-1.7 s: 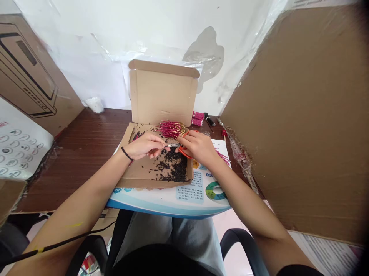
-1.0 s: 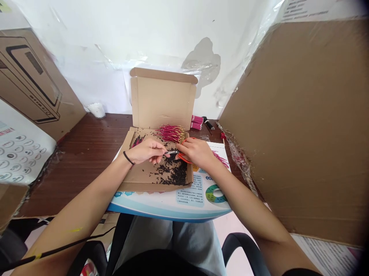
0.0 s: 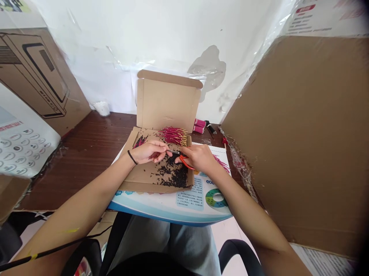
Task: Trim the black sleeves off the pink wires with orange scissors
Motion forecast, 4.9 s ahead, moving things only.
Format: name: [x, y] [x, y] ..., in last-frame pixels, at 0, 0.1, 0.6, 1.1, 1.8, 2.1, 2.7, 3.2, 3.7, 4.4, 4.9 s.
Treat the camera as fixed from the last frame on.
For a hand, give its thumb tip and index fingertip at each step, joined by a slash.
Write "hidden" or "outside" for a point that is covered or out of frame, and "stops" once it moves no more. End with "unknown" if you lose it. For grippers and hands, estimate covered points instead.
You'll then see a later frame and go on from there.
orange scissors: [183, 159] [183, 160] [190, 150] [190, 148] [191, 148] [192, 148] [191, 148] [192, 149] [182, 152] [194, 142] [182, 154]
pink wire: [170, 151] [169, 150] [173, 145] [175, 147] [176, 146] [176, 147] [175, 147] [177, 151] [174, 148] [180, 154] [160, 134]
left hand: [170, 150]/[171, 155] [170, 150]/[171, 154] [174, 146]/[171, 151] [178, 148]/[175, 154] [179, 147]/[175, 154] [178, 147]/[175, 152] [178, 148]/[174, 153] [180, 150]/[174, 157] [178, 145]/[172, 153] [175, 161]/[166, 164] [160, 132]/[157, 136]
right hand: [173, 159]/[185, 157] [173, 158]/[185, 157] [176, 145]/[181, 145] [175, 148]/[181, 142] [176, 147]/[181, 140] [176, 146]/[181, 139] [176, 147]/[181, 139] [180, 150]/[181, 142] [182, 149]/[173, 149] [192, 140]/[191, 133] [180, 150]/[174, 143]

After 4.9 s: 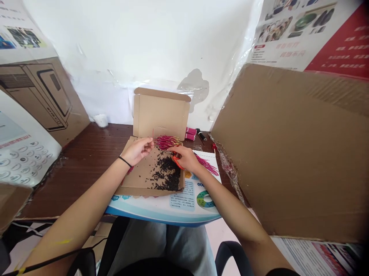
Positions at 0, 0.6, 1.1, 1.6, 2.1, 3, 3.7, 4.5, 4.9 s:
orange scissors: [175, 159] [180, 152] [173, 143] [178, 151] [178, 155] [179, 154] [193, 151] [175, 159] [175, 159]
pink wire: [155, 143] [169, 154] hidden hidden hidden hidden hidden hidden hidden
pink wire: hidden hidden hidden [149, 144] [160, 148] [165, 159] hidden hidden hidden
left hand: [154, 140]/[152, 144] [174, 157]/[171, 163] [143, 145]/[143, 147] [149, 143]/[148, 147] [163, 142]/[162, 143] [165, 145]/[163, 146] [161, 145]/[159, 155] [127, 144]/[128, 147] [131, 153]/[130, 154]
right hand: [174, 156]/[167, 150] [171, 150]/[171, 145] [173, 140]/[170, 140] [170, 146]/[169, 141] [171, 151]/[172, 144] [167, 152]/[168, 142] [194, 150]/[188, 144] [175, 156]/[172, 152] [175, 156]/[172, 153]

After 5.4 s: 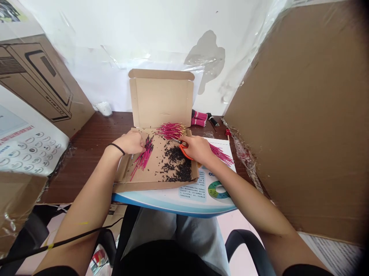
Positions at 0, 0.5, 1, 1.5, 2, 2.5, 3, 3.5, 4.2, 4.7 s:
orange scissors: [183, 147] [183, 148] [187, 142] [183, 145] [186, 143] [183, 146] [185, 144] [204, 133] [193, 141] [187, 141]
pink wire: hidden hidden [174, 140] [172, 142] [176, 141] [175, 141] [178, 147] hidden hidden hidden
right hand: [182, 144]/[179, 140] [182, 145]/[179, 141] [173, 142]/[173, 133] [168, 149]/[169, 135] [178, 140]/[180, 135] [177, 142]/[180, 140] [173, 145]/[173, 133] [205, 130]/[200, 128] [190, 136]/[192, 133] [180, 138]/[183, 131]

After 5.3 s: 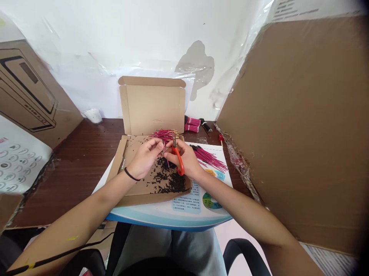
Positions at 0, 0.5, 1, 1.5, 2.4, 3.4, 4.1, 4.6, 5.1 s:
orange scissors: [178, 155] [177, 156] [181, 152] [177, 156] [179, 152] [202, 142] [188, 149] stops
pink wire: [167, 156] [167, 159] [165, 154] [167, 149] [169, 151] hidden hidden hidden hidden
left hand: [167, 143]/[164, 147] [170, 146]/[171, 145] [167, 144]/[167, 145] [169, 145]/[166, 145] [167, 144]/[166, 146] [144, 127]/[144, 136] [143, 146]/[141, 149] [140, 149]/[139, 153] [143, 150]/[138, 154]
right hand: [162, 155]/[167, 147] [164, 160]/[166, 147] [166, 153]/[166, 143] [169, 151]/[171, 148] [164, 158]/[165, 147] [199, 142]/[199, 141] [183, 145]/[187, 146] stops

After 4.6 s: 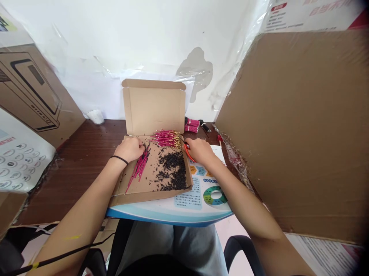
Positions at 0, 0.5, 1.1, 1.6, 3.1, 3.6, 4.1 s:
orange scissors: [187, 150] [187, 149] [186, 149] [187, 149] [178, 154] [182, 151] [199, 149]
pink wire: hidden hidden hidden [140, 137] [162, 154] [172, 148] hidden
left hand: [142, 148]/[141, 152] [144, 150]/[140, 153] [141, 146]/[137, 151] [139, 138]/[142, 140] [166, 139]/[167, 145] [172, 146]/[170, 146] [156, 140]/[157, 135]
right hand: [184, 145]/[187, 145] [185, 145]/[187, 145] [185, 145]/[187, 145] [185, 145]/[187, 145] [170, 152]/[170, 147] [169, 153]/[166, 137] [202, 144]/[195, 141]

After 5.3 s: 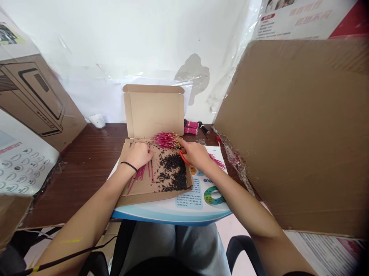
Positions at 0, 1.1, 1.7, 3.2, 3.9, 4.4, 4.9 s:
orange scissors: [183, 154] [176, 157] [176, 156] [182, 154] [197, 144] [195, 146] [181, 153]
pink wire: hidden [164, 149] [166, 148] [169, 160] hidden hidden hidden
left hand: [150, 152]/[149, 156] [167, 144]/[164, 150] [167, 148]/[164, 151] [170, 146]/[170, 147] [156, 135]/[161, 147] [153, 132]/[159, 144] [157, 162]/[147, 167]
right hand: [183, 150]/[176, 139] [171, 152]/[174, 151] [170, 151]/[172, 150] [167, 150]/[167, 144] [190, 143]/[187, 138] [194, 142]/[192, 140] [179, 148]/[177, 144]

